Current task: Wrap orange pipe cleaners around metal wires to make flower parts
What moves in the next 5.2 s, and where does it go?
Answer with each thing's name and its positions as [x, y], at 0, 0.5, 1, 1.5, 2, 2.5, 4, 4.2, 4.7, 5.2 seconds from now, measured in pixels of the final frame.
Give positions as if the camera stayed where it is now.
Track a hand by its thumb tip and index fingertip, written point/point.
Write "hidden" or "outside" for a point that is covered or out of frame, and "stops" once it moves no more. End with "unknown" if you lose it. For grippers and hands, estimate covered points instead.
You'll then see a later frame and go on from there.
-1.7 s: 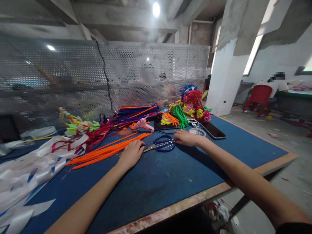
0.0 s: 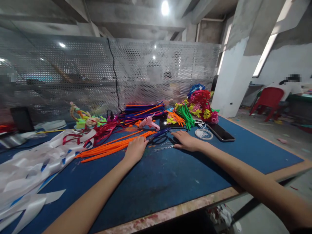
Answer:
bunch of thin metal wires: [168, 146] [174, 163] [175, 164] [181, 129] [184, 124] [185, 127] [197, 144] stops
orange pipe cleaner: hidden hidden hidden hidden hidden hidden hidden [107, 145] [84, 97] [188, 131]
left hand: [148, 141]/[146, 144] [148, 142]/[146, 144] [149, 143]/[146, 144] [149, 143]/[147, 144] [150, 145]/[147, 144] [150, 145]/[147, 144] [131, 134]/[134, 134] [114, 139]/[113, 139] [91, 122]/[93, 121] [171, 149]/[168, 149]
right hand: [173, 146]/[170, 135] [180, 166]/[172, 154] [185, 160]/[184, 160] [181, 130]/[182, 131] [184, 116]/[183, 112] [185, 118]/[183, 118] [168, 149]/[171, 150] [170, 149]/[173, 151] [169, 143]/[172, 146] [168, 136]/[168, 136]

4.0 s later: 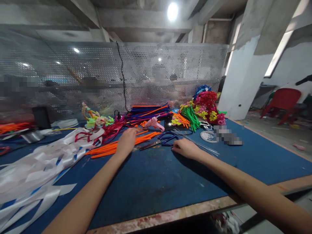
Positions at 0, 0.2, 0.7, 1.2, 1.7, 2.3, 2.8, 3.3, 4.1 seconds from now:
orange pipe cleaner: hidden [114, 143] [95, 98] [193, 132] [181, 123] [186, 123] [185, 120] [187, 122] [174, 123]
single thin metal wire: hidden hidden hidden [189, 143] [187, 140] [167, 141] [168, 141] [168, 142] [165, 148]
left hand: [136, 133]/[140, 134] [121, 138]/[120, 138] [101, 121]/[102, 121] [176, 150]/[172, 149] [166, 142]/[164, 140] [167, 142]/[165, 142] [167, 142]/[166, 143] [168, 142]/[166, 144] [167, 147]/[169, 149]
right hand: [173, 149]/[176, 151] [174, 150]/[177, 151] [173, 143]/[176, 147] [173, 137]/[173, 137] [169, 141]/[166, 141] [169, 142]/[168, 143] [169, 139]/[170, 144] [169, 142]/[170, 144] [169, 142]/[171, 147]

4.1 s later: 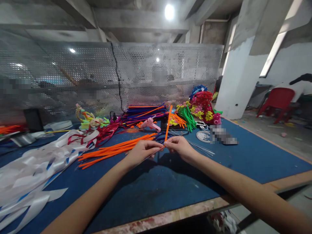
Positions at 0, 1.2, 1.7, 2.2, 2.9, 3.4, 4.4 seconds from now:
orange pipe cleaner: [168, 124] [179, 138] [197, 157] [201, 157] [192, 142] [193, 145] [192, 144]
left hand: [161, 149]/[164, 150] [160, 155]/[159, 158] [162, 151]/[162, 153] [161, 150]/[163, 151] [163, 155]/[164, 157] [162, 149]/[164, 154] [164, 154]/[162, 158]
right hand: [163, 144]/[165, 149] [163, 154]/[164, 154] [167, 148]/[166, 151] [166, 150]/[166, 154] stops

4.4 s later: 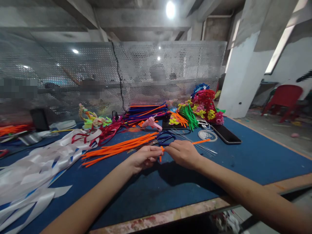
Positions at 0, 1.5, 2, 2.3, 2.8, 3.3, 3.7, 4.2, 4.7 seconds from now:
left hand: [165, 153]/[163, 157] [163, 156]/[160, 156] [164, 151]/[163, 154] [156, 137]/[162, 149] [161, 151]/[160, 152] [163, 149]/[162, 151] [161, 148]/[161, 153] [162, 152]/[161, 154] [165, 154]/[165, 155]

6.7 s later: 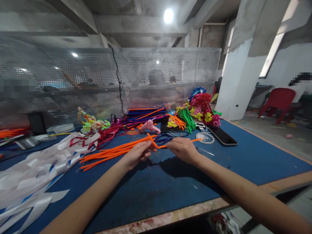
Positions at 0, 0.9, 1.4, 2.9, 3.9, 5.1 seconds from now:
orange pipe cleaner: [192, 141] [191, 146] [192, 145] [191, 146] [189, 148] [191, 146]
left hand: [154, 142]/[156, 148] [158, 151]/[159, 151] [158, 148]/[159, 155] [160, 146]/[161, 152] [159, 156]/[155, 161] [156, 146]/[162, 151]
right hand: [169, 146]/[167, 148] [167, 149]/[165, 151] [167, 148]/[166, 151] [166, 150]/[165, 153] [166, 155]/[164, 157] [167, 149]/[165, 153]

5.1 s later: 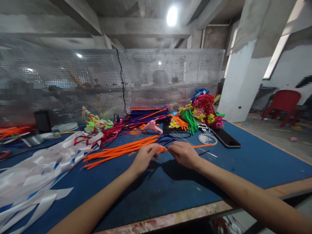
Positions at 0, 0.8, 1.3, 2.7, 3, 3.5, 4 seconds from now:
left hand: [160, 146]/[165, 151] [165, 154]/[163, 160] [164, 151]/[163, 152] [162, 148]/[161, 151] stops

